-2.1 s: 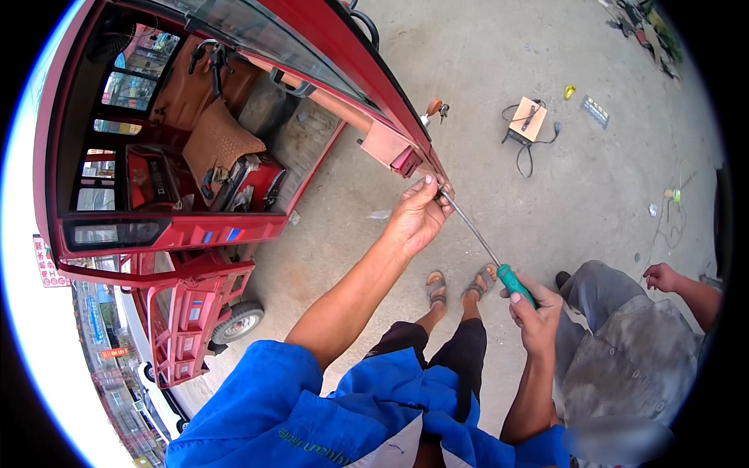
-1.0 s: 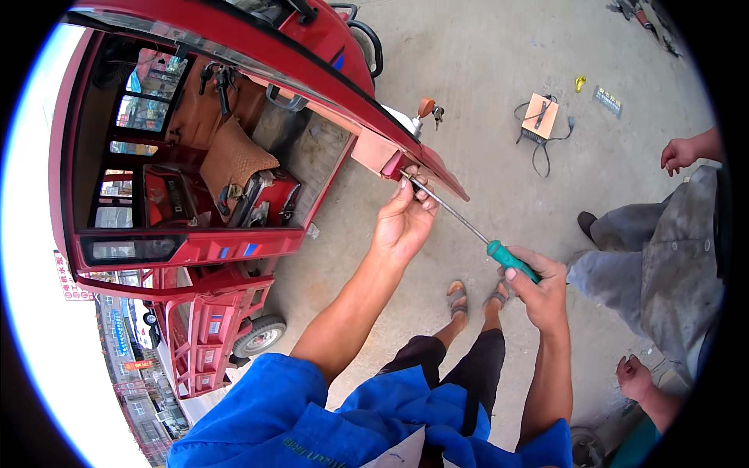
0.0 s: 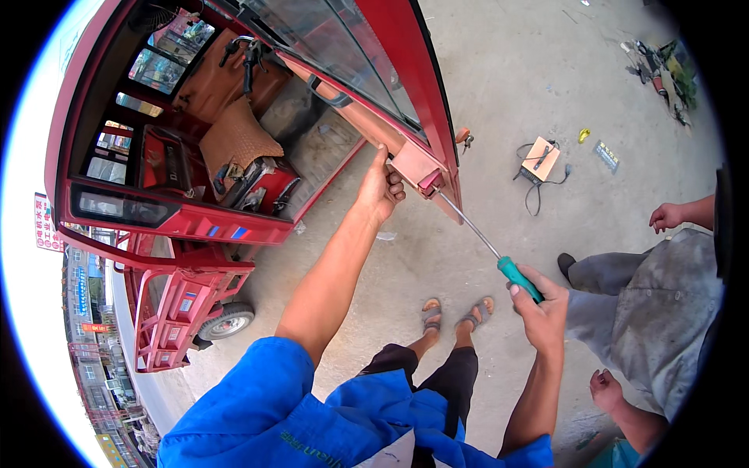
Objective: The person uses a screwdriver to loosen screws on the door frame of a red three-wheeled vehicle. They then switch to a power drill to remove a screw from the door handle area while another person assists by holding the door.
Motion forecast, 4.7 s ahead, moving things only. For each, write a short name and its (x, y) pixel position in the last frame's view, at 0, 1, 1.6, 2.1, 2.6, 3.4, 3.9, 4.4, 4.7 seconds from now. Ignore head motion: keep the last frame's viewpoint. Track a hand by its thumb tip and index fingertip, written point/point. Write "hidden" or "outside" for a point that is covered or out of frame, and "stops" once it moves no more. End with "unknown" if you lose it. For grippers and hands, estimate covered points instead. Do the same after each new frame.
red vehicle door with window: (365, 94) (371, 93) (369, 91) (370, 91) (362, 88) (370, 85) (372, 78) (355, 71) (346, 60)
left hand: (384, 146)/(392, 169) (392, 147)/(386, 171) (394, 146)/(388, 170) (396, 148)/(392, 169) (396, 148)/(390, 171) (402, 147)/(401, 168) (403, 147)/(401, 167) (395, 150)/(393, 171) (394, 148)/(392, 168)
right hand: (515, 288)/(518, 270) (535, 269)/(523, 266) (536, 270)/(525, 268) (546, 271)/(531, 270) (547, 269)/(531, 270) (548, 272)/(537, 269) (545, 269)/(533, 272) (540, 268)/(530, 268) (539, 265)/(529, 263)

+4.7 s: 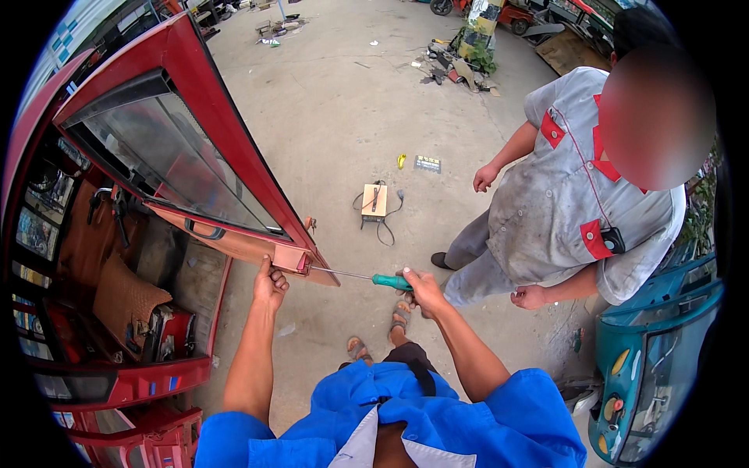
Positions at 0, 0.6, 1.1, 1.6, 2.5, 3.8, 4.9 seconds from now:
red vehicle door with window: (205, 197) (207, 195) (206, 197) (205, 196) (213, 201) (228, 211) (228, 209)
right hand: (405, 271)/(399, 275) (404, 275)/(402, 271) (406, 267)/(401, 269) (403, 269)/(399, 271) (404, 275)/(402, 274) (411, 263)/(408, 265) (410, 258)/(407, 261)

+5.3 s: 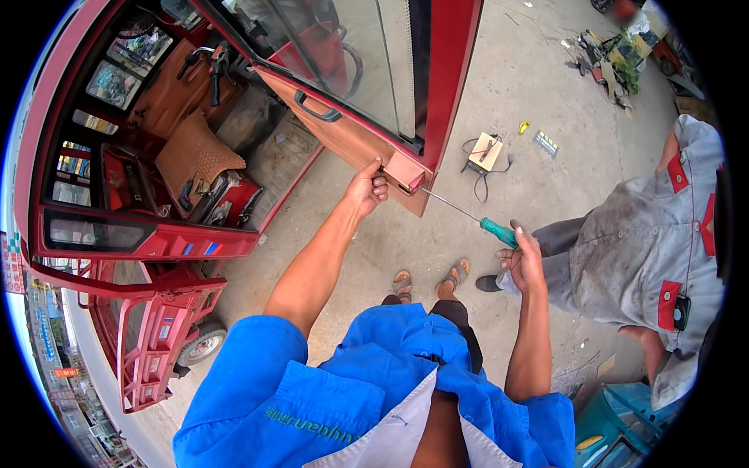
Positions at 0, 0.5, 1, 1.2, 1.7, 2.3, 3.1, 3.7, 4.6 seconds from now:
green-handled screwdriver: (482, 222) (481, 224) (481, 225) (480, 225) (480, 223) (480, 223) (481, 223) (493, 254) (492, 259)
left hand: (378, 156)/(375, 173) (379, 157)/(375, 174) (379, 157)/(376, 173) (379, 157)/(376, 172) (379, 155)/(376, 171) (378, 156)/(375, 174) (378, 156)/(375, 173) (388, 217)/(397, 220) (438, 205)/(440, 197)
right hand: (524, 223)/(509, 225) (513, 229)/(508, 229) (520, 229)/(507, 230) (510, 232)/(502, 233) (518, 229)/(508, 227) (517, 228)/(507, 225) (513, 230)/(505, 234) (521, 262)/(515, 268) (522, 271)/(513, 274)

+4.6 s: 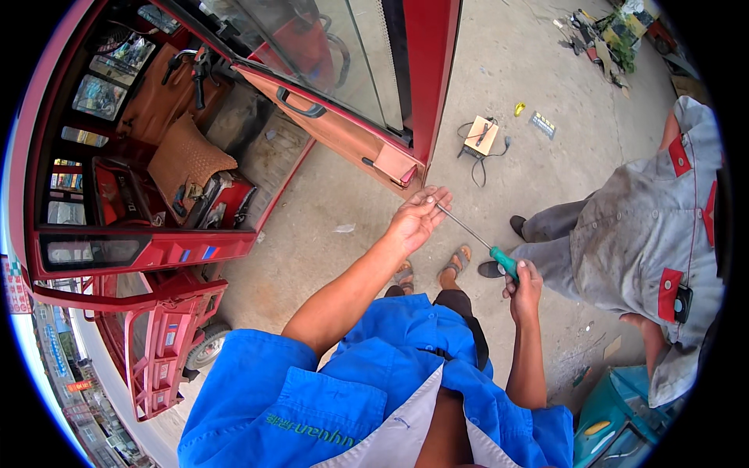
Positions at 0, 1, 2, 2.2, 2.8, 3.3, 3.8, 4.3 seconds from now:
green-handled screwdriver: (491, 250) (475, 227) stops
left hand: (432, 198)/(434, 189) (415, 183)/(420, 178) (413, 184)/(418, 178) (422, 189)/(426, 182) (427, 187)/(431, 189) (431, 187)/(435, 189) (436, 192)/(438, 193) (438, 194)/(438, 194)
right hand: (522, 262)/(514, 265) (506, 235)/(496, 241) (502, 230)/(494, 236) (504, 228)/(491, 244) (505, 232)/(497, 229) (505, 233)/(494, 236) (510, 231)/(499, 229) (508, 235)/(499, 231)

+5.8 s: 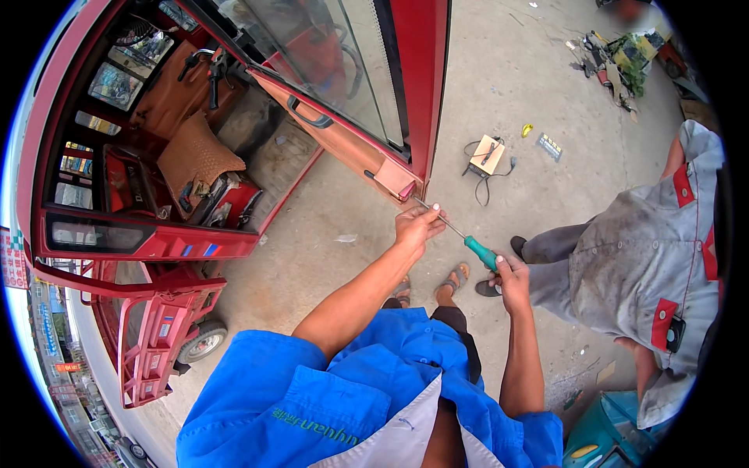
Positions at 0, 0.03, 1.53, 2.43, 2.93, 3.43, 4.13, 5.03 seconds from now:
green-handled screwdriver: (466, 240) (466, 240) (465, 245) (457, 256) (459, 254) (451, 259) (426, 276) (413, 282)
red vehicle door with window: (345, 103) (345, 103) (345, 103) (345, 103) (342, 112) (328, 124) (303, 143) (275, 158)
left hand: (436, 206)/(438, 209) (436, 205)/(438, 208) (434, 207)/(433, 211) (387, 211)/(393, 213) (375, 164)/(389, 170) (366, 175)/(381, 179) (345, 189)/(363, 193) (330, 194)/(351, 198)
right hand: (501, 257)/(492, 254) (500, 256)/(491, 254) (484, 258)/(483, 260) (459, 279)/(471, 275) (463, 276)/(470, 272) (459, 286)/(460, 281) (426, 303)/(432, 302) (416, 309)/(416, 311)

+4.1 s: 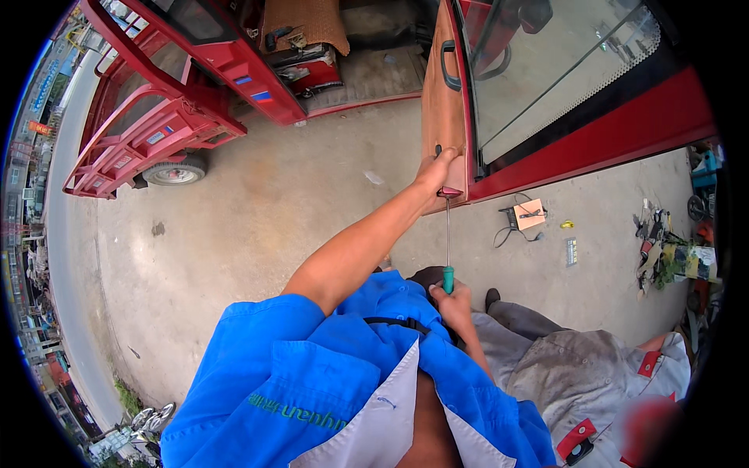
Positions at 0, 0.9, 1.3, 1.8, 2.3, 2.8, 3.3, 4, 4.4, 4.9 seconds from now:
red vehicle door with window: (482, 94) (469, 85) (471, 87) (476, 89) stops
right hand: (432, 287)/(435, 290) (419, 286)/(417, 287) (420, 288)/(417, 288) (421, 287)/(418, 287) (424, 290)/(421, 289) (431, 283)/(432, 287) (443, 287)/(444, 296) (445, 287)/(445, 292) (456, 277)/(456, 288) (441, 274)/(437, 285)

